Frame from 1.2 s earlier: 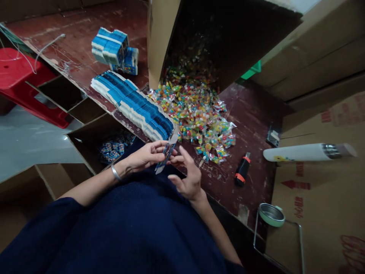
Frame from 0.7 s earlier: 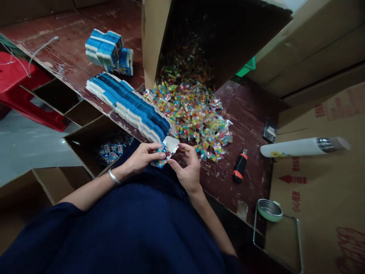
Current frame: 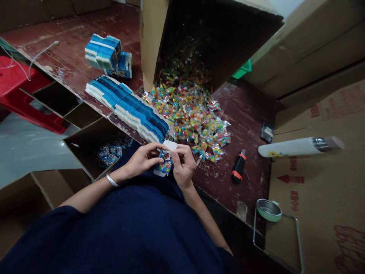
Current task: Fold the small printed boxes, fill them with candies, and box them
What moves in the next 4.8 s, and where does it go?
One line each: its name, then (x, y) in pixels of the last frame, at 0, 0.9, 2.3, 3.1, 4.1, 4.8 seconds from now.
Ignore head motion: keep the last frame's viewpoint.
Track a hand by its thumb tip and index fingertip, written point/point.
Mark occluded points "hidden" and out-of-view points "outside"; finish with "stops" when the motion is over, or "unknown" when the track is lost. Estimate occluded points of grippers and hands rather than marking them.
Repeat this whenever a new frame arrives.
small blue printed box: (164, 161) (162, 160) (173, 162) (172, 152) (169, 158) (163, 160)
left hand: (165, 161)/(167, 150) (162, 160)/(167, 145) (170, 167)/(171, 162) (173, 161)/(171, 140) (167, 162)/(168, 145) (166, 160)/(166, 147)
right hand: (172, 152)/(172, 153) (168, 148)/(171, 152) (182, 154)/(185, 154) (175, 156)/(181, 145) (172, 147)/(176, 152) (172, 152)/(169, 153)

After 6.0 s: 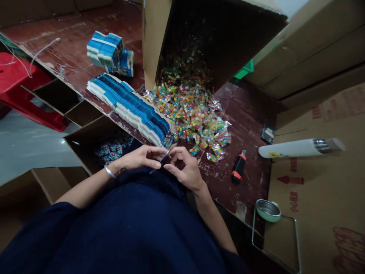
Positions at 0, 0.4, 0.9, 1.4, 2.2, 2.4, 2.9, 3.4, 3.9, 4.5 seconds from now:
small blue printed box: (163, 160) (166, 153) (167, 159) (164, 158) (161, 167) (147, 170) (168, 158) (168, 157) (169, 160) (167, 157)
clear packet of colorful candies: (194, 151) (194, 151) (194, 151) (194, 151) (194, 151) (195, 151) (182, 152) hidden hidden hidden
left hand: (164, 167)/(172, 157) (169, 154)/(167, 153) (167, 161)/(168, 146) (163, 159)/(162, 146) (162, 165)/(157, 155) (147, 170)/(153, 157) (165, 163)/(163, 158) (167, 161)/(169, 152) (171, 162)/(169, 151) (165, 161)/(168, 145)
right hand: (163, 164)/(168, 154) (169, 153)/(171, 154) (173, 151)/(173, 148) (169, 150)/(172, 152) (181, 154)/(185, 148) (191, 151)/(195, 151) (187, 149)/(186, 151) (176, 151)/(173, 153) (174, 153)/(174, 154) (171, 148)/(173, 149)

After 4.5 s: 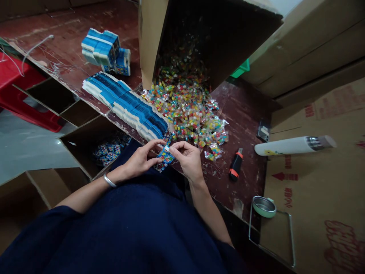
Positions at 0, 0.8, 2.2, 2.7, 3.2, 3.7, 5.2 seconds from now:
small blue printed box: (168, 139) (166, 141) (162, 152) (162, 160) (162, 159) (160, 158) (170, 155)
left hand: (163, 161)/(166, 145) (145, 146)/(144, 147) (163, 152)/(160, 144) (163, 158)/(165, 144) (162, 157)/(159, 147) (160, 159)/(165, 144) (168, 160)/(168, 144)
right hand: (169, 148)/(171, 150) (168, 152)/(165, 153) (167, 151)/(175, 148) (171, 151)/(168, 147) (168, 150)/(171, 149) (168, 147)/(169, 152) (180, 152)/(179, 145)

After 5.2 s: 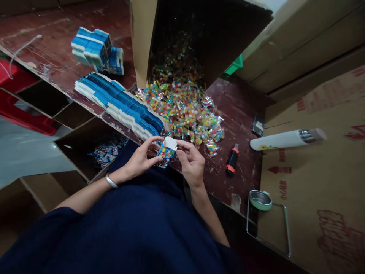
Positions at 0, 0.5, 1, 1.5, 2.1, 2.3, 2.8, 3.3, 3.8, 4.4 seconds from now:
small blue printed box: (166, 154) (164, 160) (162, 158) (120, 145) hidden hidden hidden hidden hidden hidden
small blue printed box: hidden hidden (163, 137) (162, 140) (157, 145) (158, 150) (160, 157) (160, 153) (161, 161) (158, 158)
left hand: (165, 160)/(164, 143) (166, 160)/(161, 145) (161, 162)/(165, 145) (127, 148)/(133, 142) (157, 141)/(160, 142) (158, 157)/(164, 145) (163, 163)/(166, 160) (161, 155)/(155, 138) (162, 160)/(163, 147) (159, 157)/(155, 146)
right hand: (176, 150)/(174, 144) (169, 151)/(173, 147) (167, 148)/(168, 153) (157, 154)/(161, 145) (159, 165)/(155, 164) (157, 164)/(162, 145) (163, 156)/(172, 157) (166, 150)/(168, 148) (168, 150)/(167, 149) (165, 149)/(167, 150)

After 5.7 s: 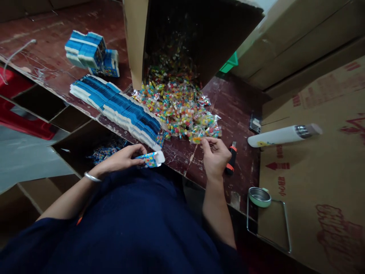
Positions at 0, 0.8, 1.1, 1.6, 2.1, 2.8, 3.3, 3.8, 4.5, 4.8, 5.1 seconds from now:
small blue printed box: (151, 160) (164, 154) (161, 159) (160, 157) (143, 151) hidden hidden hidden hidden hidden hidden
small blue printed box: hidden hidden hidden (158, 138) (158, 138) (152, 147) (153, 157) (155, 151) (154, 158) (155, 157) (154, 160)
left hand: (147, 163)/(147, 159) (163, 157)/(162, 142) (163, 158)/(160, 149) (158, 158)/(161, 142) (140, 154)/(146, 148) (152, 140)/(155, 147) (157, 162)/(163, 159) (157, 152)/(153, 144) (157, 157)/(153, 146) (155, 159)/(156, 144) (156, 160)/(160, 147)
right hand: (202, 139)/(201, 140) (168, 152)/(168, 145) (166, 152)/(168, 148) (164, 147)/(166, 148) (162, 152)/(163, 142) (161, 161)/(156, 162) (155, 163)/(162, 155) (163, 149)/(165, 146) (162, 148)/(165, 147) (161, 146)/(164, 147) (163, 149)/(163, 155)

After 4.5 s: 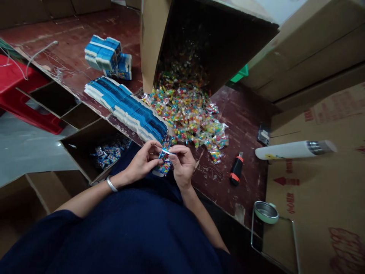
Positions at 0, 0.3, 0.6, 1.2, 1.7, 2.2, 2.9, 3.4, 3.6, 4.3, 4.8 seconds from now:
small blue printed box: (163, 161) (164, 161) (163, 164) (146, 179) (173, 162) (173, 163) (169, 164) (166, 163) (166, 160) (130, 148) hidden
clear packet of colorful candies: (216, 156) (216, 156) (216, 156) (216, 154) (182, 162) hidden hidden hidden hidden hidden hidden
left hand: (164, 161)/(161, 150) (162, 162)/(164, 148) (163, 163)/(168, 151) (140, 176)/(149, 171) (164, 166)/(170, 159) (171, 166)/(174, 148) (171, 166)/(168, 154) (169, 165)/(161, 150) (166, 164)/(163, 148) (135, 151)/(139, 145) (161, 147)/(164, 148)
right hand: (170, 152)/(173, 151) (169, 150)/(171, 151) (171, 153)/(170, 159) (213, 157)/(216, 157) (188, 163)/(183, 162) (180, 160)/(180, 155) (175, 155)/(172, 152) (170, 151)/(171, 154) (168, 150)/(170, 151) (161, 157)/(165, 149) (166, 169)/(162, 167)

